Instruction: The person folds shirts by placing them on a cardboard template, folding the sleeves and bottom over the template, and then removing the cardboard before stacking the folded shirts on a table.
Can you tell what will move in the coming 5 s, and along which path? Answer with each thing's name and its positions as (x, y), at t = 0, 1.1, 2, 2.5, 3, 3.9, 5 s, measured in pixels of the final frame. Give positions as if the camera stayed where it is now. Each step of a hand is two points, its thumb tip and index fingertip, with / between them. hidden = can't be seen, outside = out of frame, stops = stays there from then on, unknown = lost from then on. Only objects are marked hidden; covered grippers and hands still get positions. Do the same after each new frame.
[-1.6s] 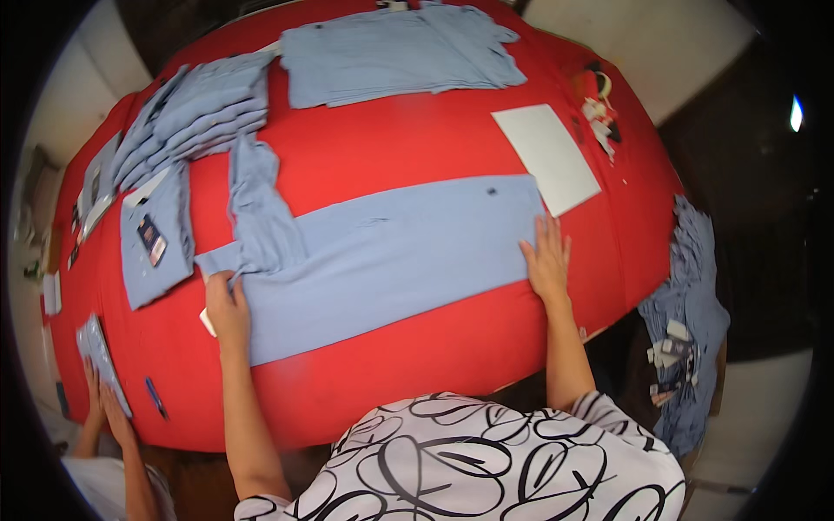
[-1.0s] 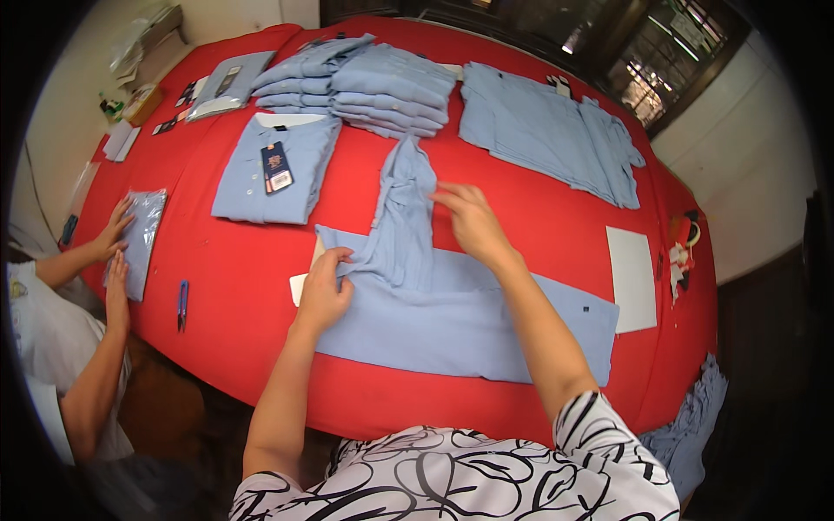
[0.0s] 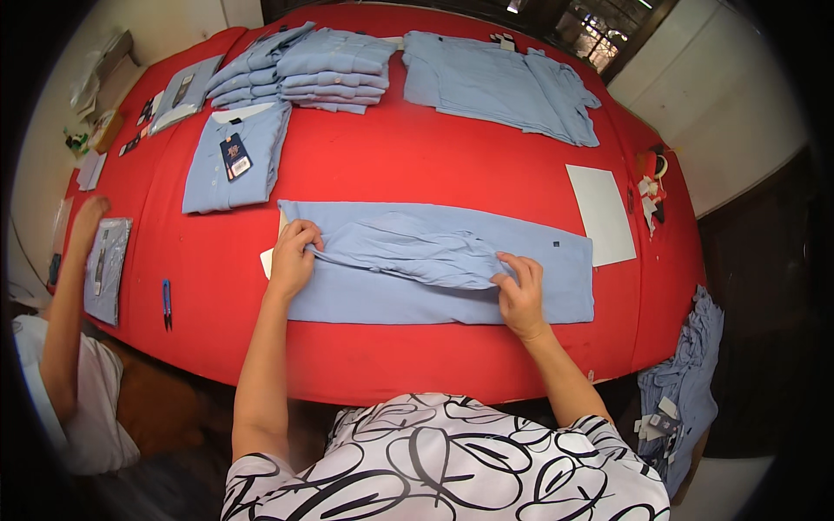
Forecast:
light blue shirt: (430, 264) (443, 268) (419, 264) (413, 264) (420, 266) (394, 263) (401, 284)
left hand: (303, 252)/(316, 244) (459, 297)/(460, 262) (471, 281)/(476, 263) (473, 235)/(477, 214) (496, 302)/(489, 273) (438, 251)/(450, 261) (330, 271)/(314, 277)
right hand: (502, 286)/(492, 278) (569, 284)/(579, 278) (540, 294)/(537, 282) (528, 304)/(530, 305) (518, 280)/(518, 261) (463, 300)/(465, 294) (457, 274)/(454, 247)

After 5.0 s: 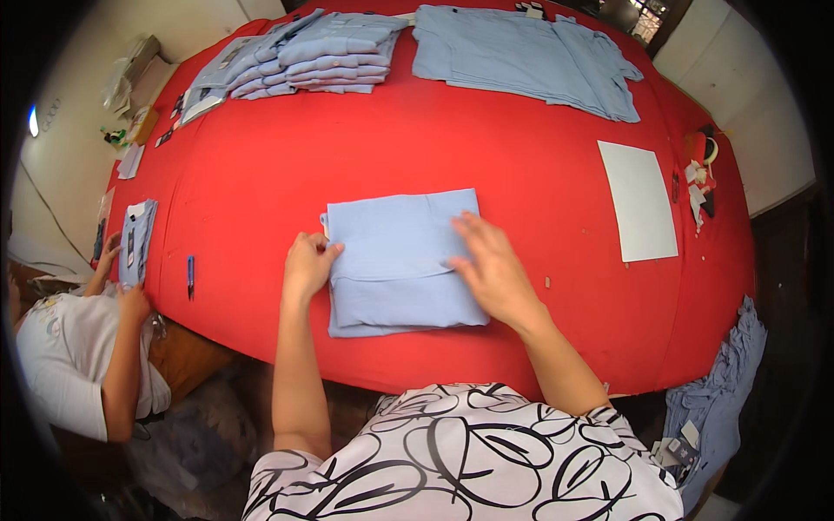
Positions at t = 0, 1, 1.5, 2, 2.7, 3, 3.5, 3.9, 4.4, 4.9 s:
light blue shirt: (404, 263) (415, 272) (431, 308) (458, 248) (475, 224) (465, 214) (467, 218) (471, 226) (470, 227) (466, 234)
left hand: (339, 246)/(326, 251) (346, 258)/(332, 259) (366, 302)/(352, 300) (396, 263)/(384, 271) (411, 278)/(402, 278) (326, 229)/(274, 199) (232, 151)/(225, 134) (400, 282)/(391, 260) (404, 286)/(388, 284) (392, 279)/(381, 233)
right hand: (458, 256)/(457, 226) (492, 283)/(499, 277) (509, 374)/(514, 366) (518, 230)/(528, 199) (444, 273)/(454, 234) (451, 277)/(450, 234) (470, 282)/(478, 251) (503, 315)/(514, 302) (508, 300)/(514, 304) (499, 320)/(512, 291)

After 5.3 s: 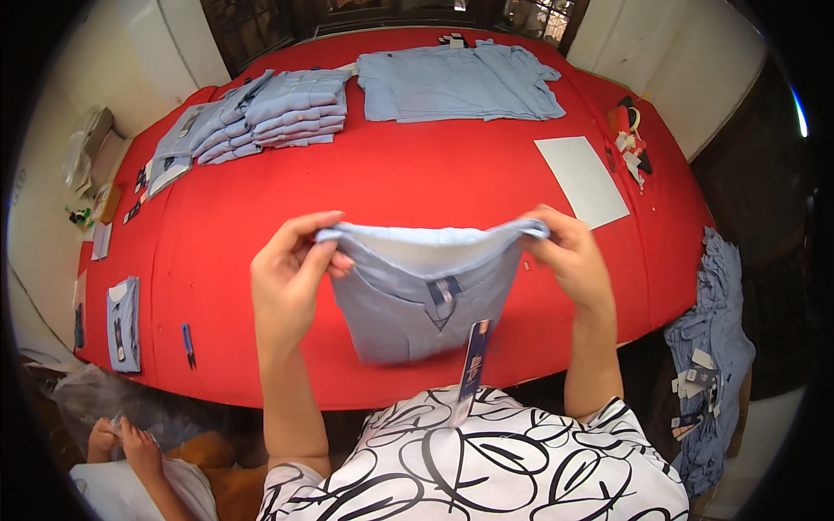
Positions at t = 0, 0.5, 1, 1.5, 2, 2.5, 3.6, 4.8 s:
light blue shirt: (427, 293) (410, 299) (303, 263) (220, 231) (214, 209) stops
light blue shirt: (456, 83) (456, 83) (456, 83) (450, 85) (443, 94) (439, 291) (465, 311) (466, 237)
left hand: (336, 244)/(338, 218) (351, 235)/(346, 219) (246, 216)/(256, 193) (193, 187)/(195, 168) (256, 184)/(253, 175) (391, 197)/(377, 180) (302, 274)/(299, 257) (307, 396)/(280, 382)
right hand: (520, 244)/(512, 227) (449, 262)/(464, 219) (396, 259)/(392, 232) (417, 114)/(420, 107) (408, 162)/(406, 159) (508, 315)/(510, 313) (548, 244)/(547, 241) (599, 272)/(600, 262)

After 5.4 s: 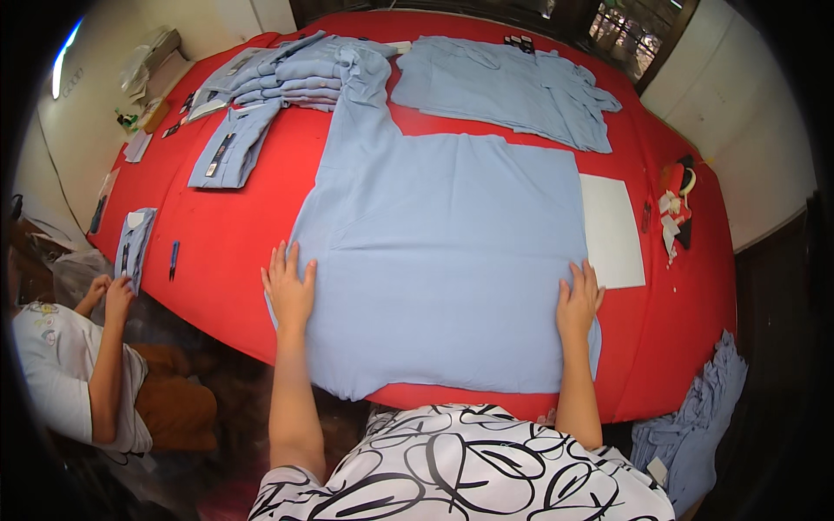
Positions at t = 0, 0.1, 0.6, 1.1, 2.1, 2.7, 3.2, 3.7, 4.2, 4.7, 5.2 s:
light blue shirt: (437, 260) (440, 259) (444, 260) (439, 262) (422, 271) (421, 261) (421, 261) (421, 261) (385, 270) (408, 291) (408, 291)
white and tan cardboard sheet: (611, 231) (611, 231) (611, 231) (611, 231) (611, 231) (611, 231) (611, 231) (626, 237) (487, 130) (343, 254) (337, 260)
left hand: (311, 262)/(296, 245) (300, 248)/(288, 239) (296, 187)/(288, 181) (276, 195)/(261, 188) (288, 304)/(260, 287) (308, 223)/(298, 202) (290, 221)/(284, 205) (290, 218)/(285, 201) (271, 296)/(261, 294) (262, 294)/(256, 284) (333, 255)/(316, 231)
right hand: (568, 283)/(574, 268) (579, 288)/(584, 272) (603, 281)/(618, 268) (630, 273)/(650, 266) (632, 269)/(654, 266) (632, 267)/(656, 261) (629, 275)/(657, 267) (659, 275)/(678, 270) (642, 175)/(635, 147) (388, 209)/(386, 199) (388, 214)/(385, 203)

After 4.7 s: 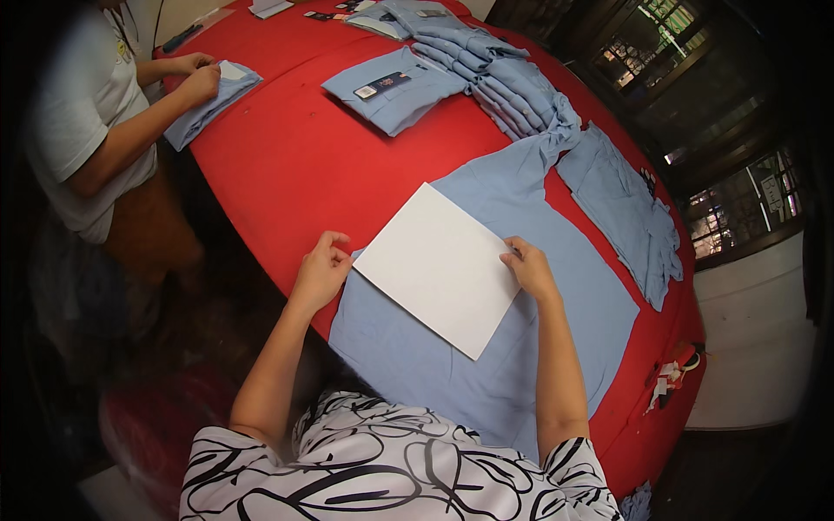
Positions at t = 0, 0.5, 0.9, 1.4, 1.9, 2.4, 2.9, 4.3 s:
light blue shirt: (502, 341) (502, 341) (502, 341) (502, 341) (502, 341) (502, 341) (530, 324) (497, 344)
white and tan cardboard sheet: (440, 267) (443, 273) (525, 193) (449, 263) (443, 269) (464, 339) stops
left hand: (347, 257)/(343, 241) (446, 270)/(446, 238) (416, 248)/(419, 226) (353, 275)/(354, 258) (459, 281)/(459, 245) (460, 278)/(446, 231) (458, 287)/(454, 233) (406, 257)/(411, 252)
right hand: (505, 257)/(505, 246) (506, 263)/(506, 251) (583, 249)/(583, 240) (457, 353)/(446, 326) (456, 350)/(443, 329) (478, 313)/(479, 290) (541, 173)/(547, 172) (589, 436)/(594, 428)

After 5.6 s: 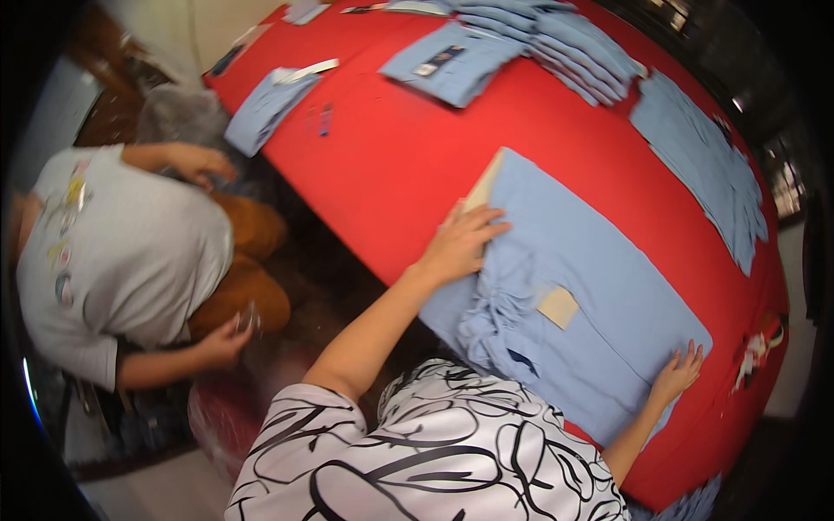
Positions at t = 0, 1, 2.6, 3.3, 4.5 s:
light blue shirt: (573, 287) (588, 318) (599, 295) (611, 301) (604, 298)
left hand: (483, 255)/(505, 225) (483, 250)/(493, 235) (498, 227)/(485, 202) (496, 205)/(487, 198) (495, 198)/(488, 193)
right hand: (679, 348)/(691, 340) (513, 372)/(519, 350) (615, 407)/(629, 394) (671, 389)/(677, 393) (662, 394)/(679, 388)

